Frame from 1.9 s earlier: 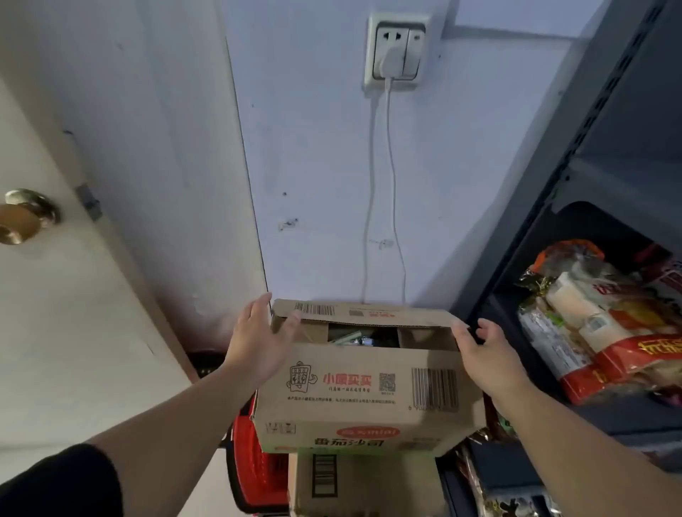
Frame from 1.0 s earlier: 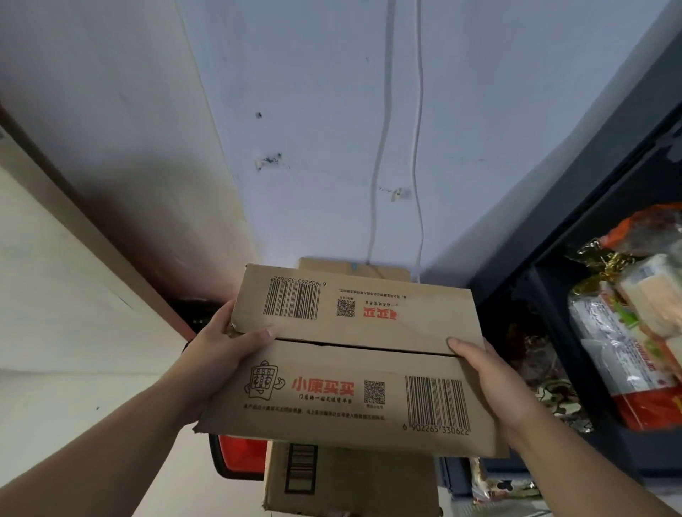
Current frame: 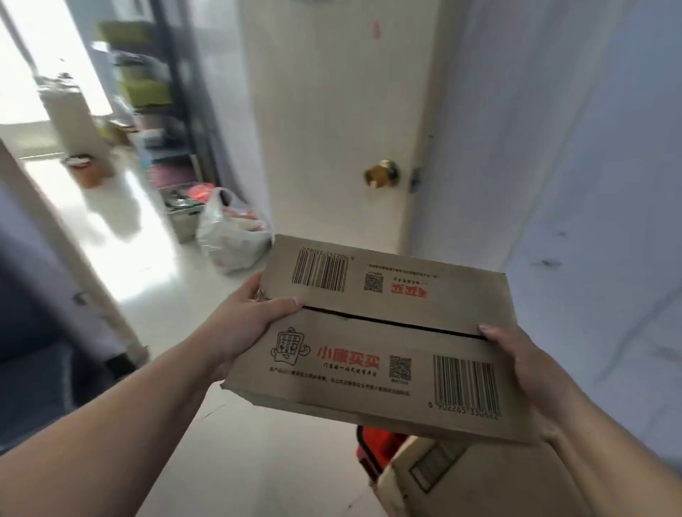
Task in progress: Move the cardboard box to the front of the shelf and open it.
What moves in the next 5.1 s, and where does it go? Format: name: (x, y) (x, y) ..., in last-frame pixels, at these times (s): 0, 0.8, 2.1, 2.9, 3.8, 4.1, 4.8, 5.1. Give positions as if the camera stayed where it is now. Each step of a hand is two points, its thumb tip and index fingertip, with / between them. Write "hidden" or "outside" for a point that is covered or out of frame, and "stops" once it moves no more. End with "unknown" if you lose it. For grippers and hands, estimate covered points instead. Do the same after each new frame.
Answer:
right hand: (480, 324)/(470, 323) outside unknown

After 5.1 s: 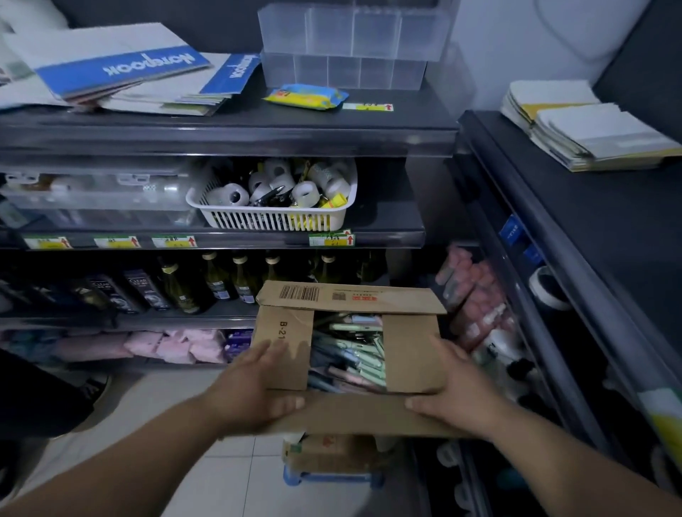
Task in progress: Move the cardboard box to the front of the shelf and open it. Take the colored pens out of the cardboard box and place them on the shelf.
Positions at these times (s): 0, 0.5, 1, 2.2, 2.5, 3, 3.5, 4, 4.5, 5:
brown cardboard box: (350, 360) (349, 377) (349, 352) (353, 353) (349, 359) (351, 360) (345, 359) stops
bunch of mint green pens: (364, 357) (364, 357) (364, 357) (364, 357) (364, 357) (364, 357) (364, 357) (366, 343) (373, 343) (350, 338)
left hand: (303, 399)/(286, 333) (312, 354)/(276, 302) (312, 319)/(282, 265) (282, 324)/(279, 313) (301, 397)/(271, 319) (305, 382)/(273, 312) (316, 363)/(310, 328) (345, 365)/(345, 363) (377, 346)/(368, 352) (352, 330)/(349, 341)
right hand: (403, 403)/(427, 329) (405, 356)/(431, 318) (378, 319)/(410, 274) (458, 351)/(450, 308) (398, 398)/(431, 322) (388, 382)/(418, 312) (379, 391)/(390, 351) (382, 370)/(388, 358) (380, 367)/(370, 348) (393, 346)/(401, 326)

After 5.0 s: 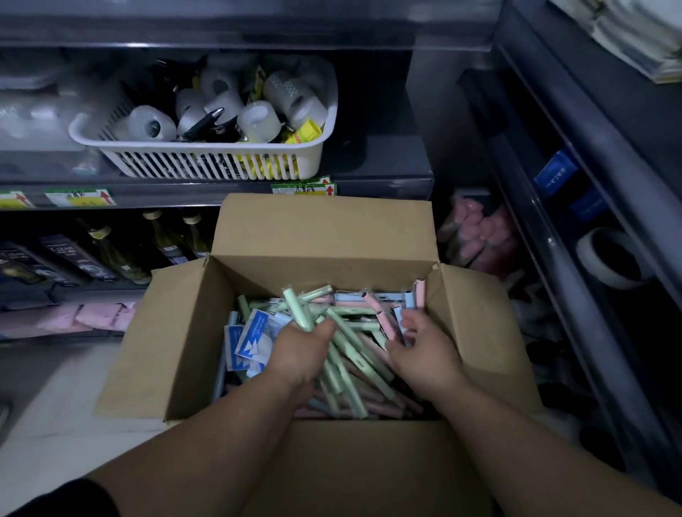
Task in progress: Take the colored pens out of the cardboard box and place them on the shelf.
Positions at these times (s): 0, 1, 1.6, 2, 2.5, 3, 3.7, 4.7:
bunch of mint green pens: (323, 352) (323, 345) (314, 342) (313, 333) (265, 315) (286, 311) hidden hidden
bunch of pink and blue pens: (397, 322) (384, 336) (388, 326) (408, 317) (400, 302) (420, 355) hidden hidden
left hand: (333, 319)/(330, 332) (342, 330)/(330, 331) (331, 324)/(320, 320) (329, 311)/(316, 302) (284, 294)/(281, 281) (319, 290)/(323, 276) unknown
right hand: (388, 337)/(398, 308) (373, 348)/(378, 315) (378, 333)/(389, 319) (398, 291)/(407, 288) (397, 252)/(395, 265) (396, 295)/(404, 305) unknown

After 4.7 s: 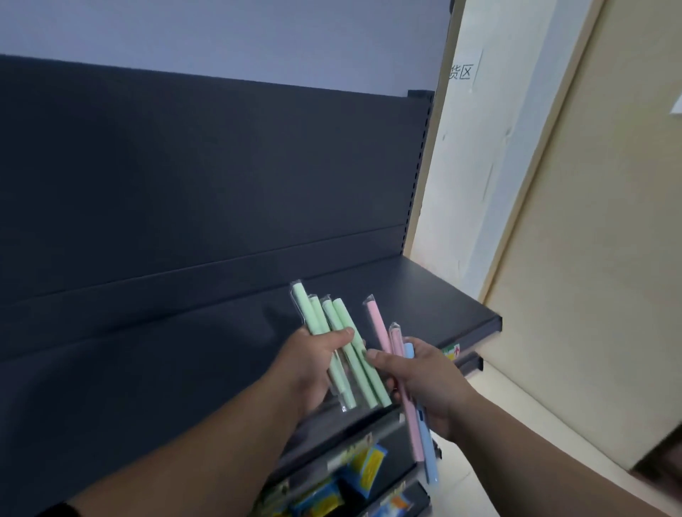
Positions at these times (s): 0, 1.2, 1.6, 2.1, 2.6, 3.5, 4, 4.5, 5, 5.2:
bunch of mint green pens: (339, 348) (349, 312) (359, 314) (365, 316) (360, 319) (374, 309) (374, 305) (374, 305) hidden hidden
bunch of pink and blue pens: (405, 389) (428, 295) (445, 289) (443, 285) (423, 286) (430, 276) (429, 275) (402, 296) hidden hidden
left hand: (351, 335)/(354, 335) (363, 300)/(354, 297) (374, 299)/(363, 301) (372, 295)/(367, 303) (367, 296)/(349, 295) (402, 329)/(374, 290) (390, 324)/(367, 294) outside unknown
right hand: (363, 354)/(376, 354) (397, 301)/(404, 297) (407, 286)/(416, 287) (398, 279)/(415, 285) (400, 284)/(395, 263) (411, 318)/(392, 283) (405, 305)/(393, 279) (221, 427)/(199, 376) unknown

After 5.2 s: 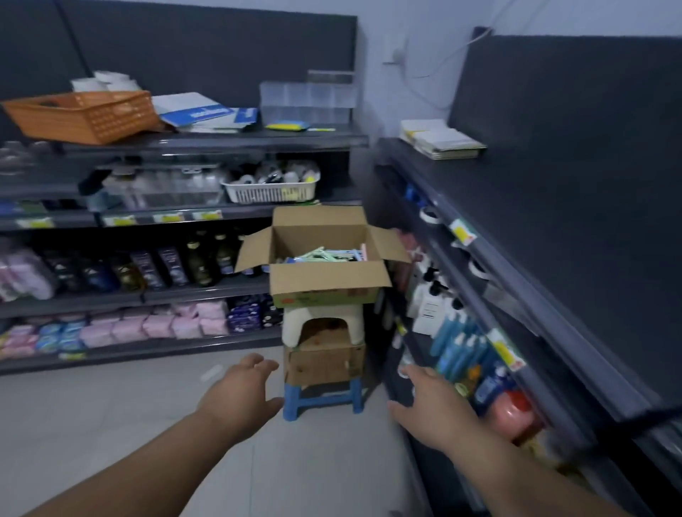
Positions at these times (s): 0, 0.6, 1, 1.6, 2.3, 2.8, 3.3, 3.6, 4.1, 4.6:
pair of mint green pens: hidden hidden hidden (324, 255) (314, 246) (313, 251) (316, 261) (311, 252) (336, 225) (412, 254)
bunch of pink and green pens: hidden (337, 264) (337, 264) (337, 264) (336, 244) (349, 260) (344, 265) (347, 258) (373, 228) (448, 274)
left hand: (288, 390)/(281, 353) (298, 278)/(288, 263) (297, 248)/(293, 238) (313, 260)/(312, 247) (321, 240)/(308, 240) (317, 239)/(319, 243) (322, 254)/(320, 256) (317, 243)/(316, 244) (343, 218)/(344, 218) (423, 248)/(428, 251)
right hand: (385, 397)/(398, 361) (366, 267)/(372, 254) (345, 253)/(353, 245) (331, 268)/(333, 248) (339, 249)/(338, 250) (342, 260)/(348, 263) (342, 271)/(350, 265) (343, 260)/(348, 261) (363, 217)/(364, 223) (442, 252)/(443, 262)

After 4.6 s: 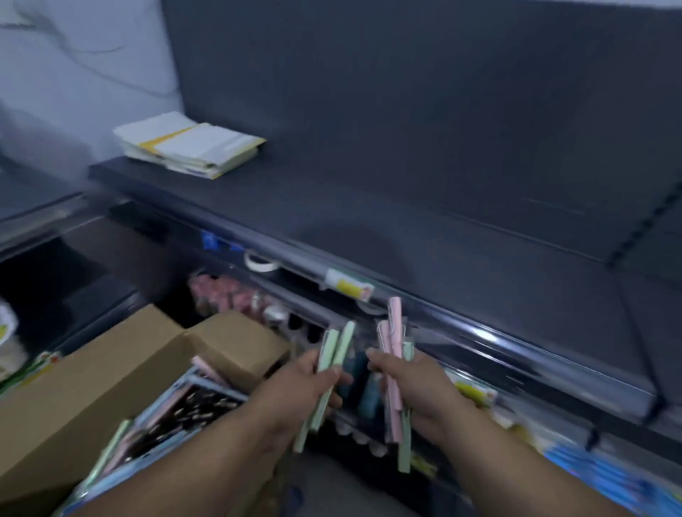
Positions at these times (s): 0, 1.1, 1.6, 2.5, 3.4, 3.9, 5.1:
pair of mint green pens: (327, 382) hidden outside outside outside stops
bunch of pink and green pens: (396, 378) hidden outside outside outside outside outside

